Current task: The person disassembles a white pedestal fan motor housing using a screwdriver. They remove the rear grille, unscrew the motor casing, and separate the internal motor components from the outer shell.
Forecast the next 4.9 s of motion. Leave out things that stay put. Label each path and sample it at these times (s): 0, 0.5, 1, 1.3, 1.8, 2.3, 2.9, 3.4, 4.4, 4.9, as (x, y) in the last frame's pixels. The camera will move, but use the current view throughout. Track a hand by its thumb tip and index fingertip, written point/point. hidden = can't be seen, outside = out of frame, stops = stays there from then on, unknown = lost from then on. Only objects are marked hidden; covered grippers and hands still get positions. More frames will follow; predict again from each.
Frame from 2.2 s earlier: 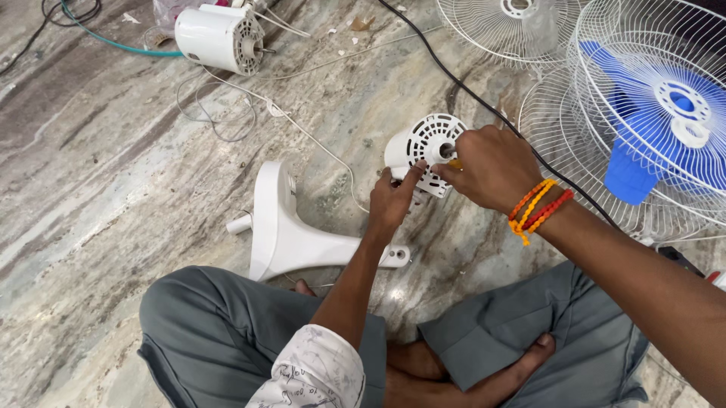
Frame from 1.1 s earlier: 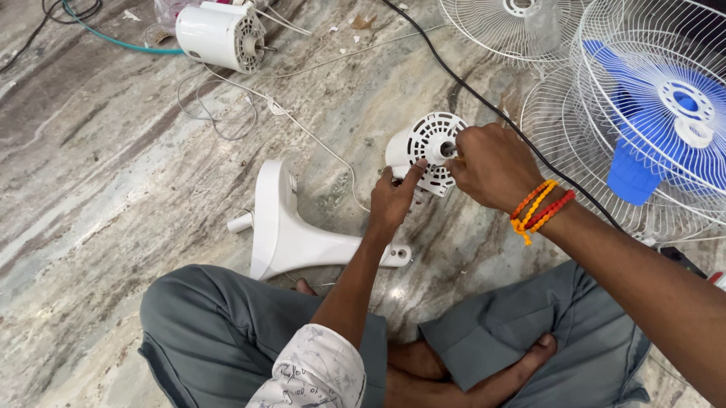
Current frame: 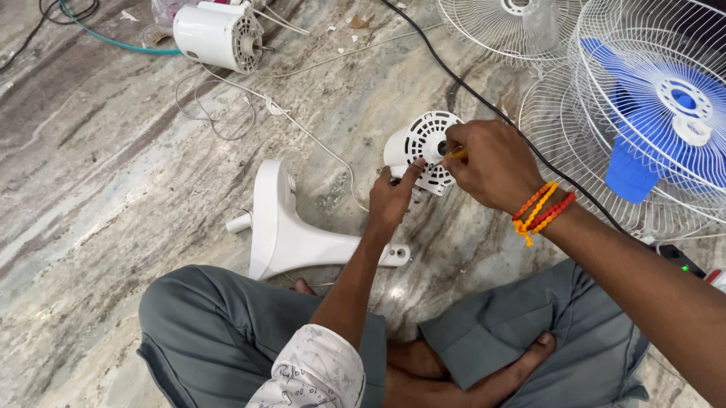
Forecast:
right hand: (445, 162)/(453, 150) (446, 143)/(464, 135) (452, 145)/(463, 141) (447, 147)/(465, 131) (454, 145)/(460, 124) (461, 144)/(459, 124) (464, 138)/(465, 125) (458, 139)/(462, 128) (466, 136)/(467, 122) (460, 133)/(466, 117)

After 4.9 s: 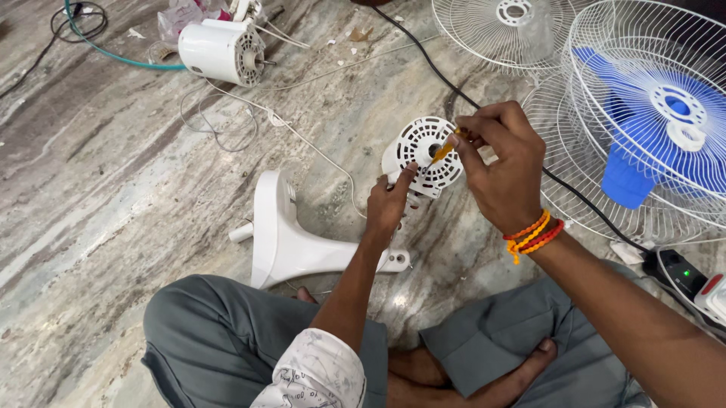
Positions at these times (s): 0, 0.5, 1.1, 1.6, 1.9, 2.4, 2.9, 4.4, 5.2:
right hand: (453, 139)/(459, 123) (452, 143)/(456, 125) (455, 139)/(451, 125) (450, 143)/(453, 133) (455, 142)/(458, 127) (449, 147)/(455, 125) (433, 177)/(430, 170) (440, 179)/(425, 166) (429, 172)/(426, 162)

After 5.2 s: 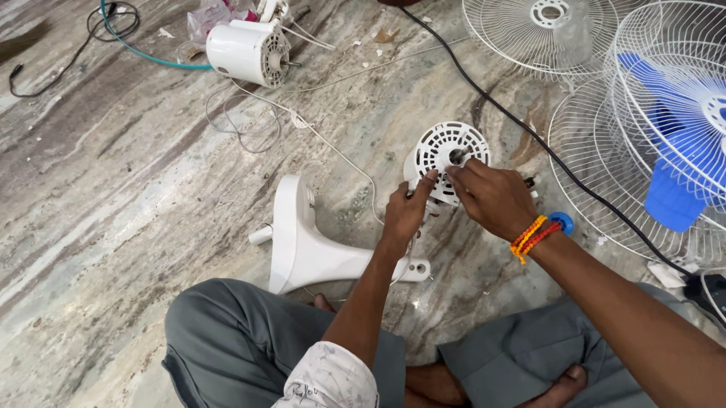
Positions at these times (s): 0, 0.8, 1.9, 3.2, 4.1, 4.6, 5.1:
yellow screwdriver: hidden hidden hidden (479, 192) (590, 219) (588, 216) (550, 187)
left hand: (431, 173)/(429, 190) (433, 173)/(427, 189) (434, 173)/(426, 191) (432, 171)/(426, 189) (428, 170)/(429, 190) (431, 172)/(431, 194) (434, 178)/(408, 186)
right hand: (452, 183)/(449, 172) (456, 185)/(445, 168) (463, 183)/(450, 172) (457, 191)/(461, 186) (586, 231)/(582, 231) (573, 220)/(579, 219) (448, 213)/(485, 129)

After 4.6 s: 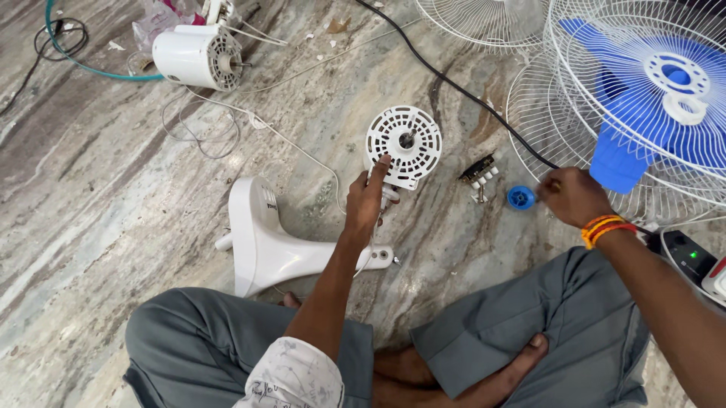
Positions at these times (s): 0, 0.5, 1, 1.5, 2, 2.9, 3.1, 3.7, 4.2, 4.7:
yellow screwdriver: (551, 187) (494, 162) (488, 149) (493, 138) (479, 143) (492, 141) (495, 143) hidden hidden hidden
left hand: (383, 158)/(390, 180) (388, 164)/(370, 175) (367, 167)/(379, 166) (374, 166)/(392, 186) (386, 154)/(397, 183) (391, 149)/(400, 189) (421, 168)/(401, 185) (403, 166)/(402, 191) (396, 173)/(395, 196) (398, 188)/(390, 192)
right hand: (538, 192)/(544, 191) (401, 199)/(426, 110) (405, 199)/(427, 127) (409, 185)/(421, 126) (421, 168)/(419, 154) (427, 159)/(417, 138) (433, 163)/(428, 148) (419, 156)/(414, 141) (421, 180)/(429, 148) (429, 166)/(445, 129)

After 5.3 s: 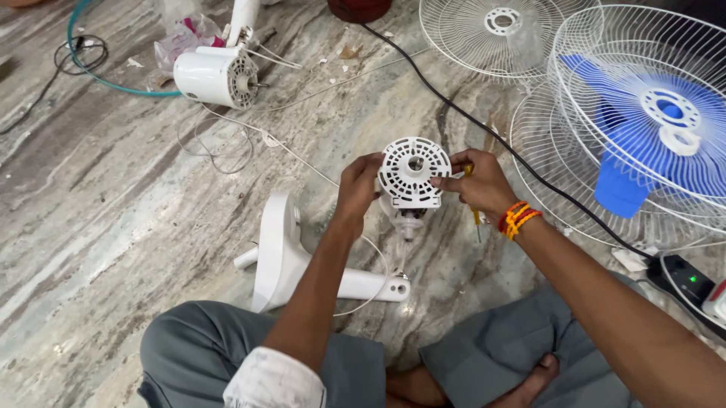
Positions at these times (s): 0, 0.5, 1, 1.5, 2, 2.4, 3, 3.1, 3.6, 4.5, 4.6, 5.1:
white fan motor housing with slotted grille: (414, 175) (416, 189) (418, 183) (417, 189) (416, 189) (416, 189) (420, 190) stops
yellow screwdriver: (473, 198) (467, 195) (466, 194) (466, 193) (504, 161) (489, 169) (478, 172) (476, 177) (454, 195) (465, 196) (456, 189) (455, 191)
left hand: (382, 160)/(383, 158) (403, 193)/(380, 166) (405, 198)/(386, 172) (403, 200)/(386, 171) (414, 217)/(379, 166) (437, 207)/(384, 155) (443, 200)/(399, 155) (445, 201)/(401, 154) (440, 207)/(407, 159) (447, 205)/(429, 157) (444, 206)/(430, 157) (443, 211)/(429, 156)
right hand: (434, 184)/(446, 168) (424, 212)/(451, 174) (422, 208)/(456, 173) (444, 205)/(458, 183) (499, 138)/(495, 155) (480, 140)/(480, 143) (466, 172)/(485, 161) (463, 177)/(474, 167) (446, 195)/(459, 190) (457, 197)/(465, 203) (457, 196)/(465, 202) (448, 191)/(462, 201)

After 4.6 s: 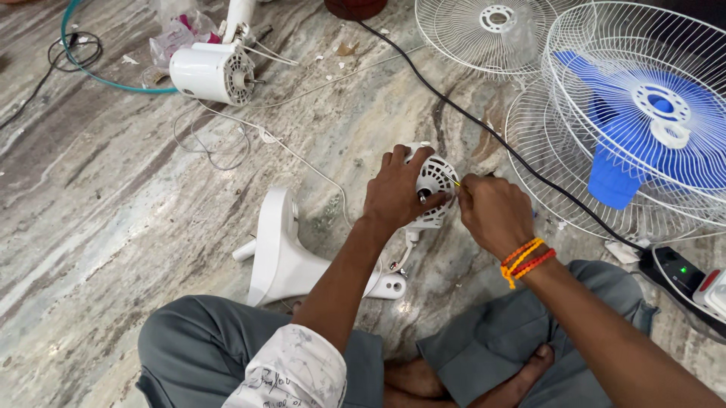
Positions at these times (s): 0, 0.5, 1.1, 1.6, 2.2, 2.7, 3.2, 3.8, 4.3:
white fan motor housing with slotted grille: (427, 186) (428, 187) (429, 182) (437, 184) (433, 179) (433, 184) (432, 177) (431, 177) (427, 168)
yellow screwdriver: (458, 185) (457, 186) (462, 188) (469, 189) (463, 180) (462, 186) (477, 189) (469, 173) (453, 169)
left hand: (446, 202)/(431, 152) (445, 206)/(430, 151) (442, 210)/(435, 155) (445, 209)/(447, 155) (439, 205)/(433, 151) (440, 205)/(434, 149) (443, 193)/(425, 144) (442, 196)/(424, 144) (438, 191)/(413, 141)
right hand: (459, 192)/(467, 198) (450, 187)/(464, 197) (457, 189)/(466, 197) (463, 194)/(480, 205) (457, 182)/(470, 190) (455, 184)/(468, 194) (470, 194)/(475, 195) (470, 173)/(475, 177) (448, 174)/(455, 168)

